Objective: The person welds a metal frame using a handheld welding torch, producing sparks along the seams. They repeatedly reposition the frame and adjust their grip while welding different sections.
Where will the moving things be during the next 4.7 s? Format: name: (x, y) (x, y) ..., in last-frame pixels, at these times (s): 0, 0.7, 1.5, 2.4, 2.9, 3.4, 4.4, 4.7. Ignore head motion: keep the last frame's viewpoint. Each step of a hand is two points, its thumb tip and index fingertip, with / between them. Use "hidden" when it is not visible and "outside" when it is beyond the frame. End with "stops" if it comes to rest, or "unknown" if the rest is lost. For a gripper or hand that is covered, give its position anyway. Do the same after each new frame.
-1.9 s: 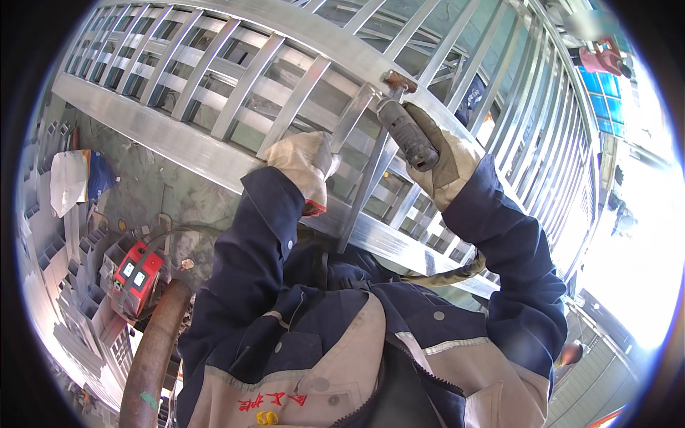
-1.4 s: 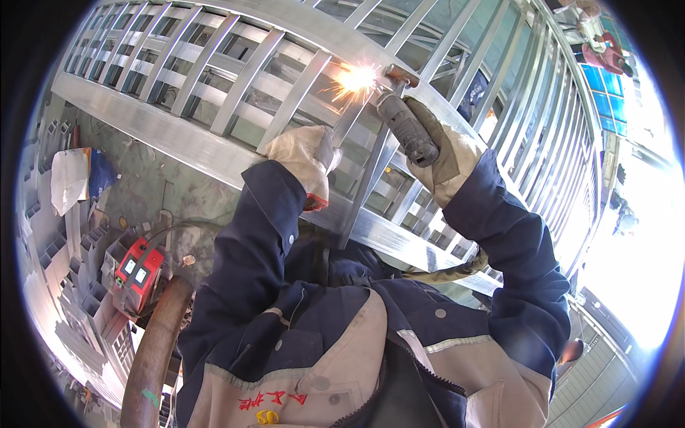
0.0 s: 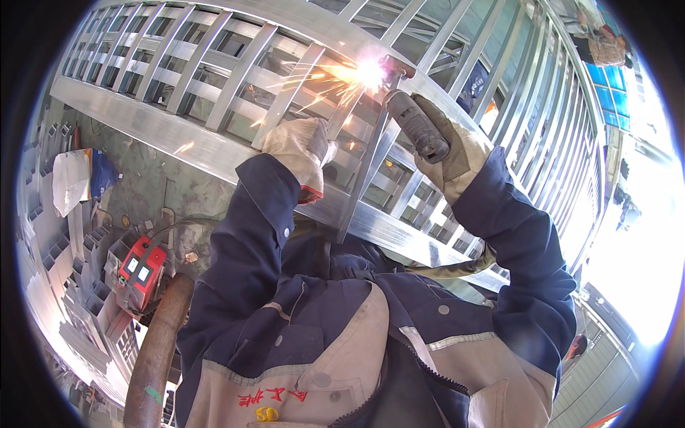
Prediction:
handheld welding torch: (415, 124) (417, 145) (379, 177) (382, 181) (387, 184) (393, 187) (505, 165) (498, 164)
metal-handled hammer: (368, 153) (368, 153) (368, 153) (368, 153) (368, 153) (368, 153) (386, 157) (382, 148)
left hand: (336, 143)/(321, 142) (292, 136)/(291, 135) (267, 234)/(266, 238) (278, 235)/(275, 240) (282, 235)/(273, 237) (281, 235)/(275, 237) (362, 198)/(346, 189) (357, 183)/(348, 181)
right hand: (411, 146)/(412, 103) (411, 185)/(398, 149) (386, 207)/(373, 180) (382, 211)/(371, 181) (393, 213)/(378, 188) (399, 216)/(376, 188) (492, 179)/(493, 170) (484, 183)/(494, 179)

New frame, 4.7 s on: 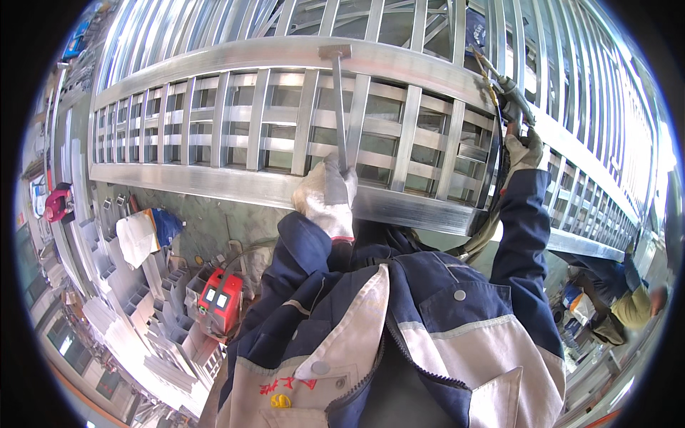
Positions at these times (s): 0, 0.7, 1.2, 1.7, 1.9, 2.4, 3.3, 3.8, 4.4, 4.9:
metal-handled hammer: (340, 128) (440, 149) (427, 195) (416, 170) (391, 162) (429, 192) (433, 185) (433, 185) (434, 183) (463, 151)
left hand: (353, 169)/(346, 170) (360, 156)/(358, 152) (357, 133)/(348, 122) (358, 135)/(351, 119) (357, 135)/(351, 124) (357, 135)/(353, 126) (353, 136)/(346, 120) (356, 135)/(347, 123) (355, 135)/(347, 122) (351, 138)/(347, 123)
right hand: (508, 128)/(519, 120) (431, 119)/(432, 109) (426, 183)/(426, 173) (411, 182)/(423, 159) (395, 177)/(405, 150) (425, 192)/(427, 177) (426, 190)/(428, 175) (430, 189)/(432, 173) (433, 189)/(436, 172) (458, 147)/(474, 126)

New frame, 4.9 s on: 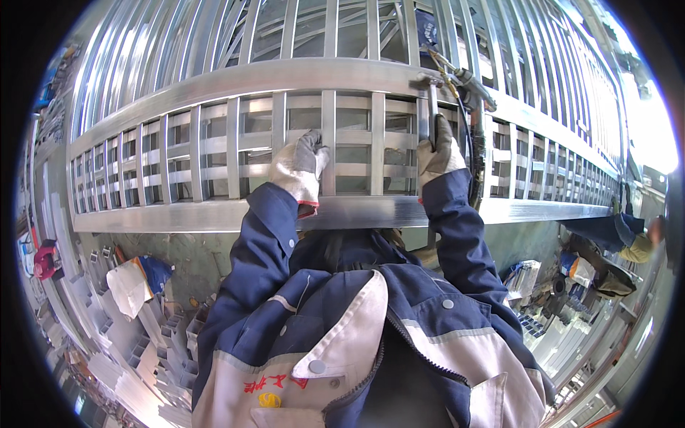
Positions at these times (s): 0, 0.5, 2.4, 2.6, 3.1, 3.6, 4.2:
handheld welding torch: (474, 89) (472, 91) (435, 86) (380, 114) stops
metal-handled hammer: (433, 144) (413, 160) stops
left hand: (324, 153)/(318, 140) (324, 153)/(317, 139) (341, 158)/(317, 141) (342, 161)/(323, 139) (343, 156)/(330, 140) (331, 143)/(328, 145) (337, 211)/(332, 204)
right hand: (427, 143)/(439, 120) (470, 113)/(477, 108) (461, 118)/(445, 104) (410, 125)/(395, 117) (399, 123)/(383, 115) (401, 122)/(383, 114) (399, 118)/(380, 109)

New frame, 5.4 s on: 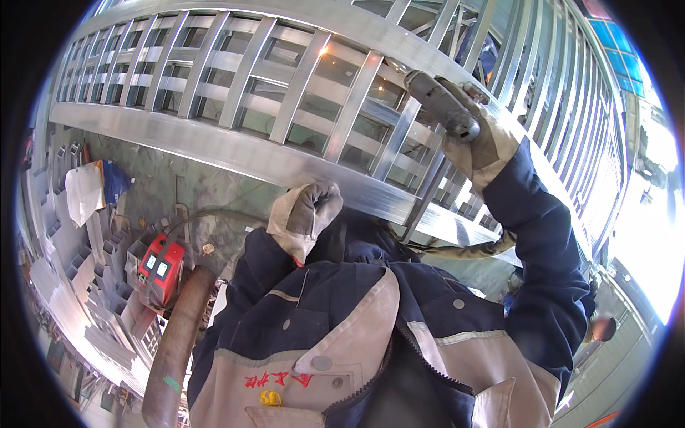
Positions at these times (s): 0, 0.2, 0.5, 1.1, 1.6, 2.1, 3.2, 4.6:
handheld welding torch: (441, 105) (439, 132) (407, 163) (404, 165) (406, 167) (410, 170) (447, 192) (447, 192)
left hand: (333, 204)/(336, 194) (332, 201)/(335, 192) (336, 197)/(333, 188) (332, 199)/(332, 189) (331, 193)/(330, 184) (332, 197)/(333, 185) (298, 206)/(301, 202) (310, 210)/(313, 208)
right hand: (464, 115)/(440, 94) (452, 142)/(424, 119) (416, 201)/(395, 167) (412, 198)/(392, 171) (414, 201)/(393, 174) (418, 202)/(396, 175) (453, 226)/(443, 197) (459, 221)/(437, 198)

